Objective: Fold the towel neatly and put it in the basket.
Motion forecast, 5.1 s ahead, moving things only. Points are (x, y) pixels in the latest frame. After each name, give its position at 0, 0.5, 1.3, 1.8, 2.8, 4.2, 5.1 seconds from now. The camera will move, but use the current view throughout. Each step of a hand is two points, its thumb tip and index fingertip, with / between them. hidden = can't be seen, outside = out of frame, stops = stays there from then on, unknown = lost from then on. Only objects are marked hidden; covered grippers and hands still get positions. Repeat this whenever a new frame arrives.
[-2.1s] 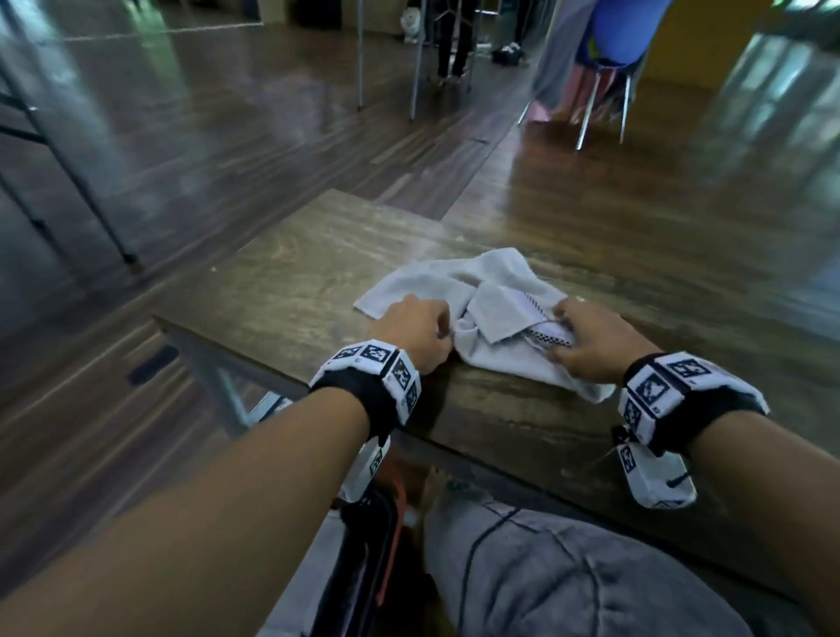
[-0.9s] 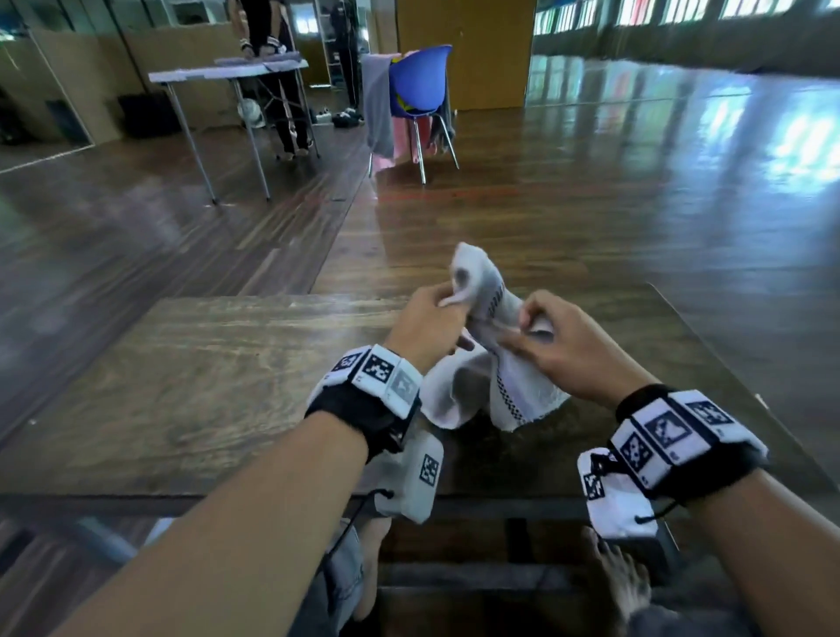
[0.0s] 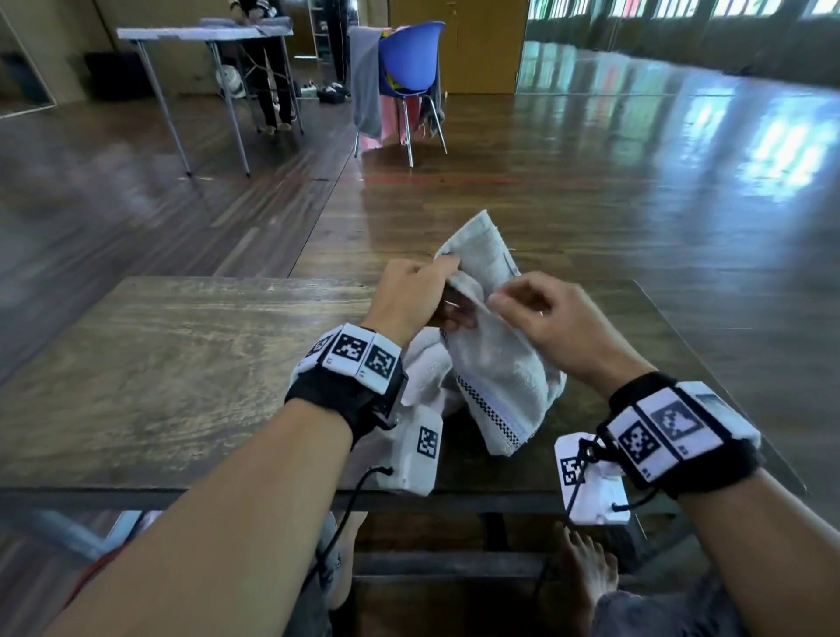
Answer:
white towel with checkered stripe: (488, 349) (488, 362) (499, 381) (502, 376) (518, 331) (468, 210) (436, 235)
left hand: (458, 264)/(464, 296) (443, 297)/(467, 246) (492, 337)/(464, 343) (489, 347)/(457, 339) (420, 215)/(418, 222) (412, 162)/(413, 179) (355, 176)/(360, 188)
right hand: (489, 299)/(494, 298) (502, 326)/(502, 343) (502, 324)/(502, 333) (534, 327)/(528, 341) (709, 260)/(701, 263) (542, 173)/(541, 174) (535, 200)/(532, 196)

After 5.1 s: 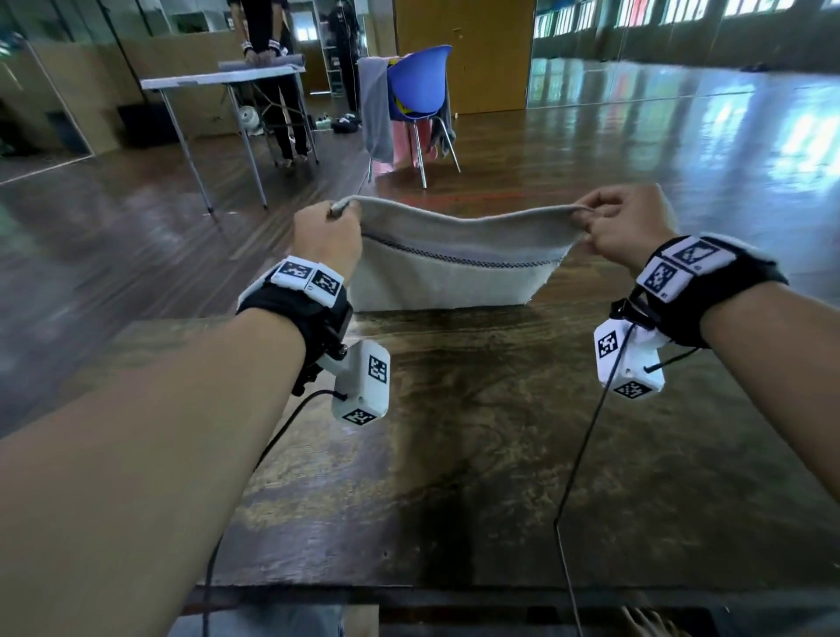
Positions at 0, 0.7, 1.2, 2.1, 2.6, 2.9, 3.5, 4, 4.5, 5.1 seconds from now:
white towel with checkered stripe: (453, 263) (518, 330) (630, 604) (530, 483) (535, 502) (525, 506) (531, 497) stops
left hand: (358, 203)/(365, 215) (352, 295)/(343, 325) (362, 496)/(363, 535) (417, 340)/(408, 341) (545, 384)/(531, 359) (539, 365)/(525, 360) (563, 377)/(544, 371) (540, 335)/(524, 330) (538, 347)/(529, 341) (536, 350)/(525, 345)
right hand: (567, 215)/(564, 211) (696, 311)/(690, 322) outside (591, 374)/(594, 338) (546, 380)/(545, 374) (531, 357)/(523, 374) (554, 330)/(550, 348) (543, 329)/(539, 338) (541, 335)/(531, 344) (541, 339)/(528, 351)

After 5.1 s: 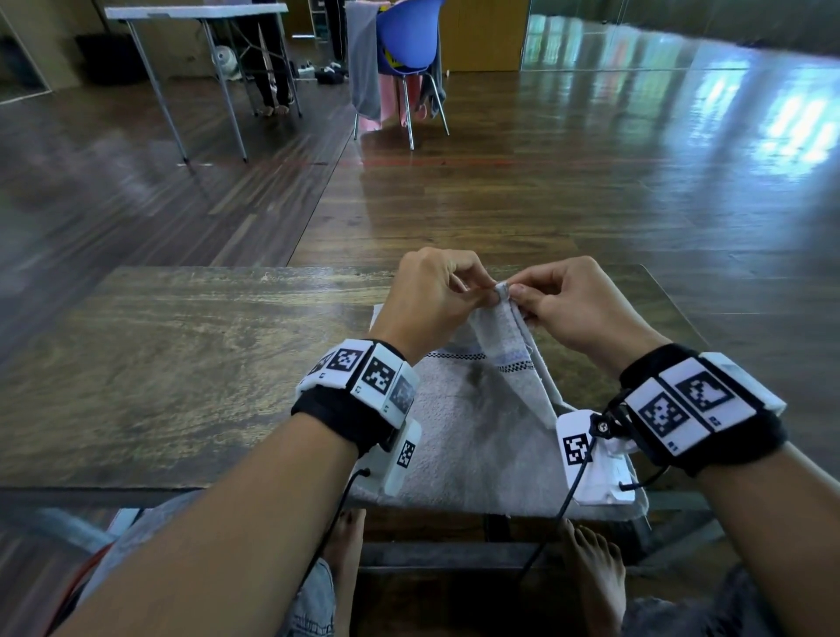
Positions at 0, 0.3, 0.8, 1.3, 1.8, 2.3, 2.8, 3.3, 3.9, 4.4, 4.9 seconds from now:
white towel with checkered stripe: (486, 418) (489, 417) (500, 393) (500, 394) (494, 397) (504, 223) (492, 325) (485, 375) (477, 356) (476, 354) (490, 266)
left hand: (499, 296)/(490, 291) (503, 296)/(480, 305) (435, 314)/(418, 325) (392, 292)/(391, 292) (387, 294)/(376, 301) (377, 164)/(372, 179) (382, 295)/(376, 303) (373, 353)/(366, 359) (381, 319)/(374, 328) (382, 315)/(378, 321) (380, 277)/(378, 267)
right hand: (505, 288)/(493, 298) (494, 286)/(498, 295) (603, 236)/(599, 240) (619, 269)/(624, 283) (613, 281)/(612, 297) (695, 155)/(695, 158) (625, 302)/(621, 312) (598, 355)/(602, 367) (558, 323)/(562, 325) (557, 314)/(558, 317) (601, 283)/(603, 275)

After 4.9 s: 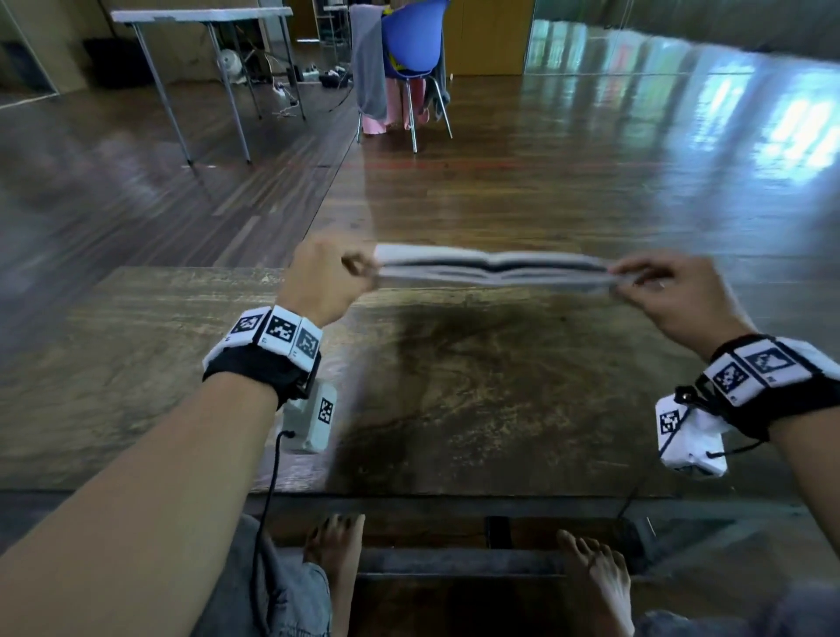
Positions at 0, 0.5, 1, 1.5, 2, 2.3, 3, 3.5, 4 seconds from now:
white towel with checkered stripe: (493, 268) (482, 335) (482, 335) (480, 339) (480, 381) (482, 384) (493, 387) (481, 385) (486, 384)
left hand: (382, 278)/(380, 268) (388, 343)/(364, 345) (376, 346)/(359, 347) (427, 360)/(416, 352) (476, 369)/(464, 347) (477, 384)/(458, 341) (468, 396)/(426, 338) (455, 385)/(429, 337) (423, 394)/(409, 374)
right hand: (607, 286)/(609, 277) (582, 355)/(608, 370) (593, 342)/(615, 367) (539, 361)/(536, 365) (477, 391)/(468, 354) (471, 403)/(483, 351) (526, 407)/(571, 345) (484, 418)/(487, 361) (542, 416)/(510, 377)

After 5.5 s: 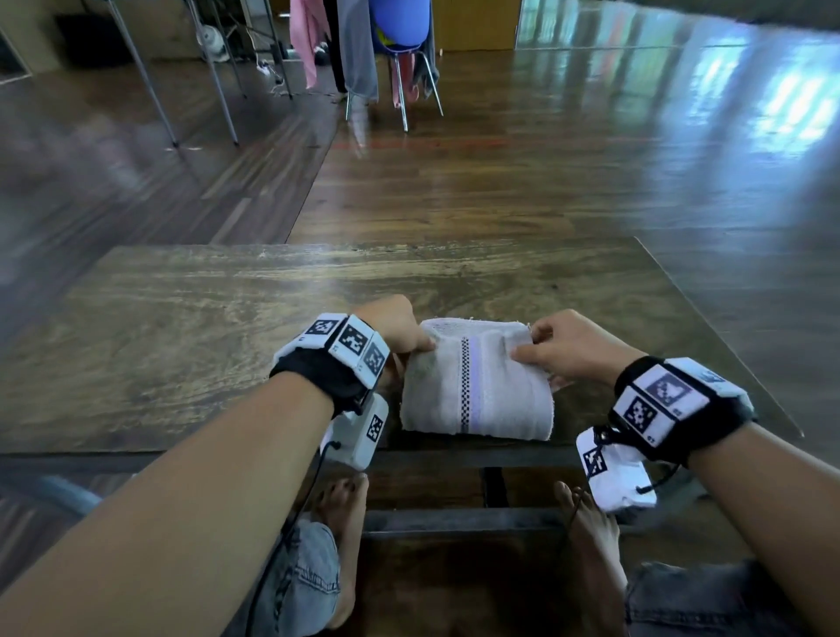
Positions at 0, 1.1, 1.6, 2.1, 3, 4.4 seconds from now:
white towel with checkered stripe: (476, 378) (476, 363) (484, 374) (485, 356) (474, 333) outside
left hand: (432, 342)/(410, 355) (446, 290)/(426, 302) (467, 325)/(461, 324) (469, 341)/(457, 314) (471, 303)/(460, 310) outside
right hand: (511, 350)/(527, 360) (536, 334)/(548, 346) (471, 351)/(460, 309) (468, 360)/(477, 315) (500, 293)/(534, 280) outside

